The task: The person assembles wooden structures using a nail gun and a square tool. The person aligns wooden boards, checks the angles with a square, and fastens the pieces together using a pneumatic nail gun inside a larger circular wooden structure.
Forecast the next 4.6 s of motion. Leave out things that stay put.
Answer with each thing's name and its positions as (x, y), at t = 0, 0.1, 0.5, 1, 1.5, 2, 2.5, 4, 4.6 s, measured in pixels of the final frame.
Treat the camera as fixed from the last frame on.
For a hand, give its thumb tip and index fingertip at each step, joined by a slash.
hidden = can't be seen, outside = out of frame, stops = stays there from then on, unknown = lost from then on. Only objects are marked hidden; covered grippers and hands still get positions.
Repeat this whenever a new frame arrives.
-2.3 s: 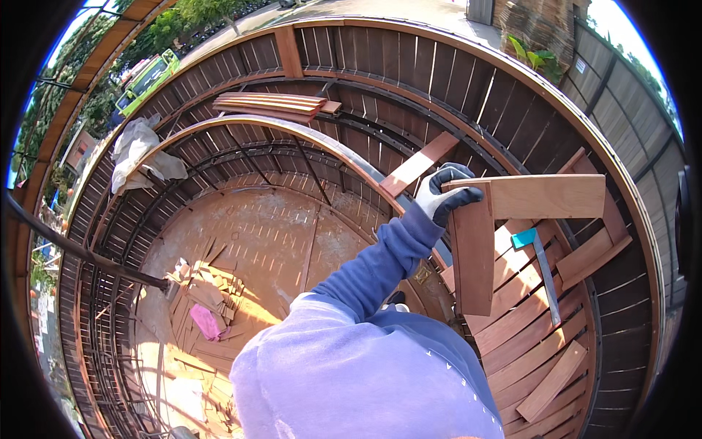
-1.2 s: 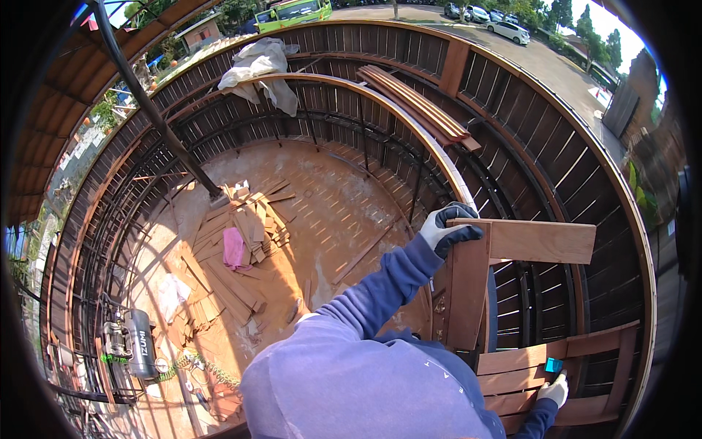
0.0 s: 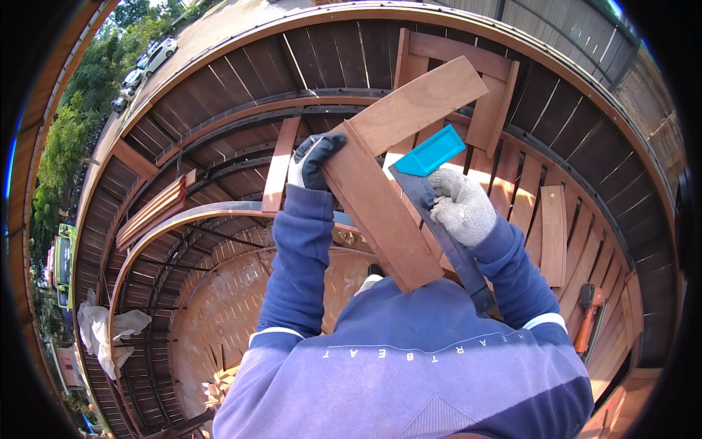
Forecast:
L-shaped wooden board assembly: (389, 123) (393, 122) (402, 115) (407, 107) (415, 110) (421, 124) (427, 121) (429, 114) (500, 105)
try square with teal handle: (423, 195) (425, 195) (434, 190) (453, 186) (457, 192) (454, 202) (461, 201) (461, 186) (543, 261)
left hand: (325, 146)/(338, 141) (329, 144)/(342, 140) (335, 137)/(345, 132) (343, 129)/(349, 121) (347, 135)/(348, 123) (364, 143)/(360, 135) (370, 139)/(364, 131) (366, 131)/(369, 121) (459, 147)/(462, 120)
right hand: (438, 208)/(420, 181) (435, 205)/(418, 180) (436, 198)/(422, 173) (449, 192)/(434, 161) (451, 199)/(435, 168) (454, 212)/(441, 185) (460, 210)/(446, 181) (456, 199)/(440, 169) (509, 252)/(515, 238)

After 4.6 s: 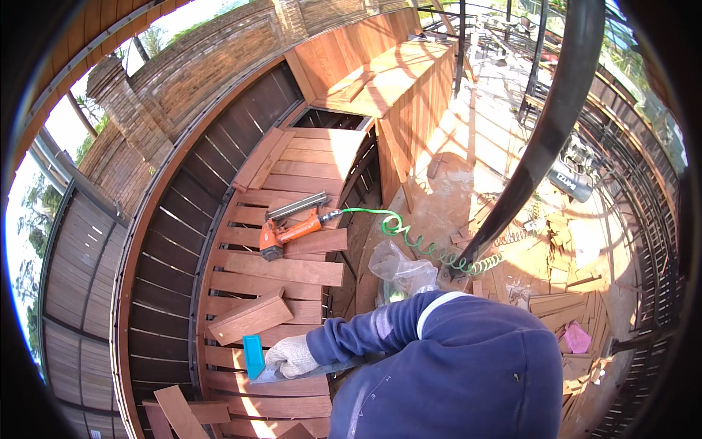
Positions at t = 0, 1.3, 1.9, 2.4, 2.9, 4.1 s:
L-shaped wooden board assembly: (186, 426) outside outside outside outside (240, 425)
try square with teal handle: (267, 373) (268, 350) (255, 362) stops
orange pneumatic nail gun: (290, 230) (290, 230) (290, 230) (285, 224) (301, 187) (332, 436)
right hand: (285, 373)/(271, 371) (291, 346)/(272, 332) (261, 272)/(242, 257) (305, 217)/(285, 204) (322, 213)/(314, 199) (352, 432)/(315, 429)

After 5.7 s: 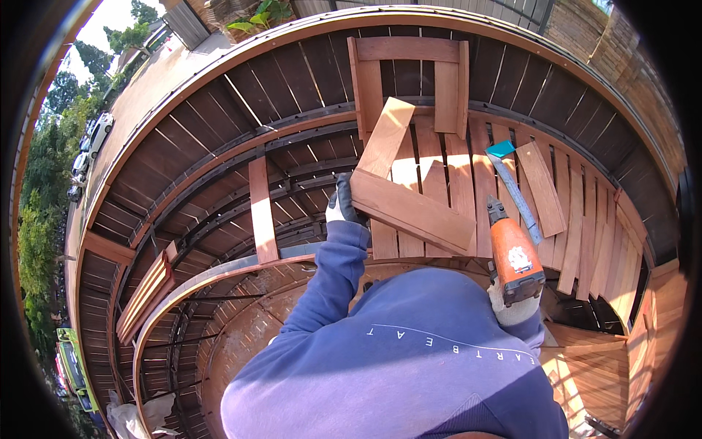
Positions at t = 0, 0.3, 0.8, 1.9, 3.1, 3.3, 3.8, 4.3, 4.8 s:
L-shaped wooden board assembly: (378, 156) (373, 177) (370, 179) (392, 167) (398, 171) stops
orange pneumatic nail gun: (512, 252) (497, 247) (497, 249) (461, 249) (441, 238) (443, 238) (443, 237) (436, 236) (437, 236)
left hand: (338, 178)/(351, 175) (341, 195)/(350, 195) (353, 193)/(354, 201) (395, 195)/(395, 184) (404, 202)/(395, 192) (401, 197)/(397, 190) (400, 128)/(411, 126) stops
right hand: (493, 287)/(498, 271) (481, 286)/(484, 269) (477, 289)/(488, 268) (459, 282)/(462, 253) (444, 268)/(444, 256) (443, 273)/(444, 254) (443, 271)/(444, 255) (439, 269)/(438, 250) (441, 269)/(439, 252)

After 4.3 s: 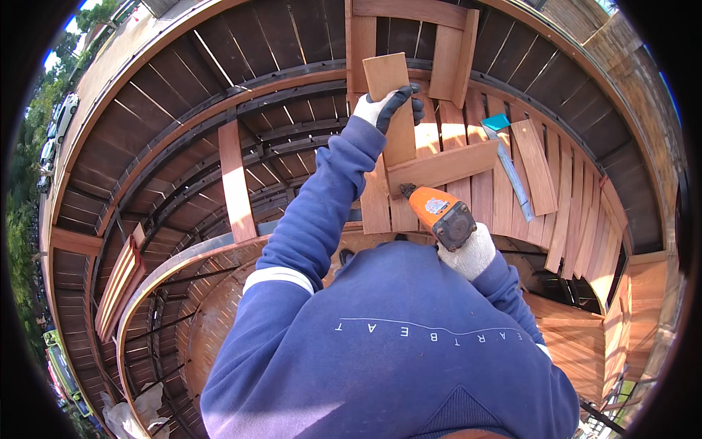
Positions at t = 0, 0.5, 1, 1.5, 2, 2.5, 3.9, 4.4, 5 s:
L-shaped wooden board assembly: (399, 140) (400, 140) (398, 139) (397, 138) (381, 117) (390, 88) (482, 118) (485, 134) (490, 163)
orange pneumatic nail gun: (440, 213) (439, 213) (432, 215) (461, 214) (585, 210) (571, 199) (596, 211) stops
short wooden board with side lip: (535, 167) (535, 167) (535, 167) (535, 167) (535, 167) (535, 167) (531, 165) (538, 170) (518, 183)
left hand: (408, 89)/(412, 90) (407, 89)/(413, 89) (406, 87)/(411, 88) (401, 96)/(405, 93) (395, 135)/(392, 129) (399, 100)/(386, 96) (441, 124)/(451, 94) (450, 136)/(457, 109) (455, 168)/(473, 140)
right hand: (439, 247)/(438, 226) (441, 247)/(438, 228) (434, 243)/(433, 224) (456, 250)/(456, 230) (573, 226)/(583, 211) (566, 213)/(581, 196) (530, 175)/(547, 158) (517, 195)/(539, 161) (498, 200)/(508, 163)

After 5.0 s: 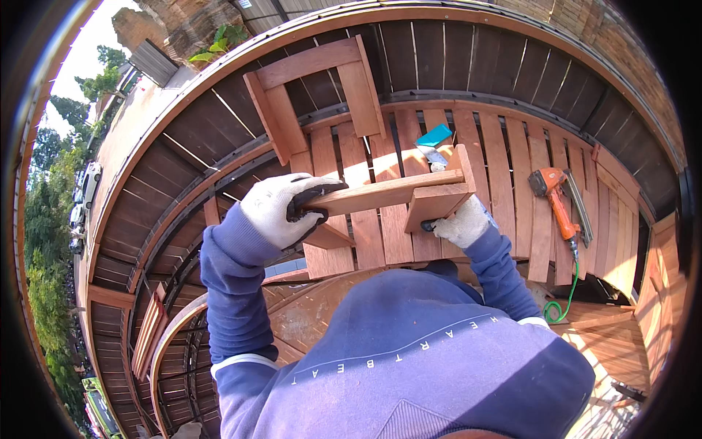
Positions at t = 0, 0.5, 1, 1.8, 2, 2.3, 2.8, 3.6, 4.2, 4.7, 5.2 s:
L-shaped wooden board assembly: (360, 199) (300, 206) (305, 202) (312, 201) (312, 202) (298, 206) (296, 204) (291, 166) (287, 162) (296, 199) (301, 206)
short wooden board with side lip: (441, 200) (444, 191) (448, 188) (461, 176) (459, 177) (443, 189) (445, 189) (432, 172) (430, 168) (441, 186) (446, 188)
left hand: (315, 217)/(331, 184) (407, 207)/(405, 159) (416, 203)/(409, 166) (423, 201)/(411, 166) (423, 201)/(411, 165) (410, 199)/(404, 164) (408, 199)/(405, 164) (404, 153)/(391, 133) (400, 144)/(389, 126) (408, 193)/(402, 160) (409, 206)/(406, 167)
right hand: (427, 224)/(433, 180) (431, 223)/(434, 168) (434, 221)/(436, 170) (431, 214)/(429, 177) (431, 216)/(428, 178) (449, 217)/(451, 171) (540, 187)/(558, 168) (542, 192)/(559, 178) (545, 200)/(567, 184) (546, 195)/(568, 177) (472, 150)/(432, 128)

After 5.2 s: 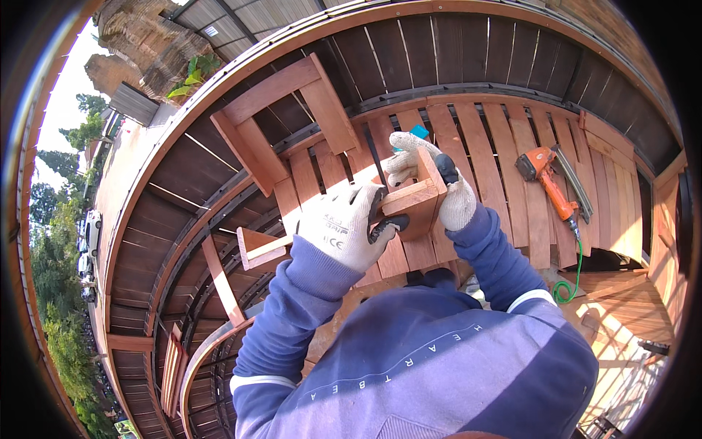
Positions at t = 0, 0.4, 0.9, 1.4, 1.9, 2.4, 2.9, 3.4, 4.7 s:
L-shaped wooden board assembly: (280, 247) (278, 248) (279, 247) (277, 248) (276, 246) (275, 248) (295, 237) (276, 239) (277, 236)
orange pneumatic nail gun: (551, 180) (551, 180) (551, 180) (551, 180) (551, 180) (547, 172) (546, 163) (547, 246) (452, 280)
left hand: (386, 226)/(376, 188) (393, 228)/(376, 191) (391, 233)/(377, 191) (388, 232)/(375, 193) (390, 226)/(374, 192) (381, 229)/(372, 192) (397, 219)/(384, 189) (393, 214)/(375, 182) (382, 215)/(368, 184)
right hand: (441, 156)/(400, 139) (443, 160)/(399, 151) (442, 157)/(398, 149) (442, 162)/(398, 149) (436, 160)/(399, 147) (537, 186)/(554, 164) (559, 182)/(562, 156) (509, 268)/(530, 251) (434, 295)/(447, 262)

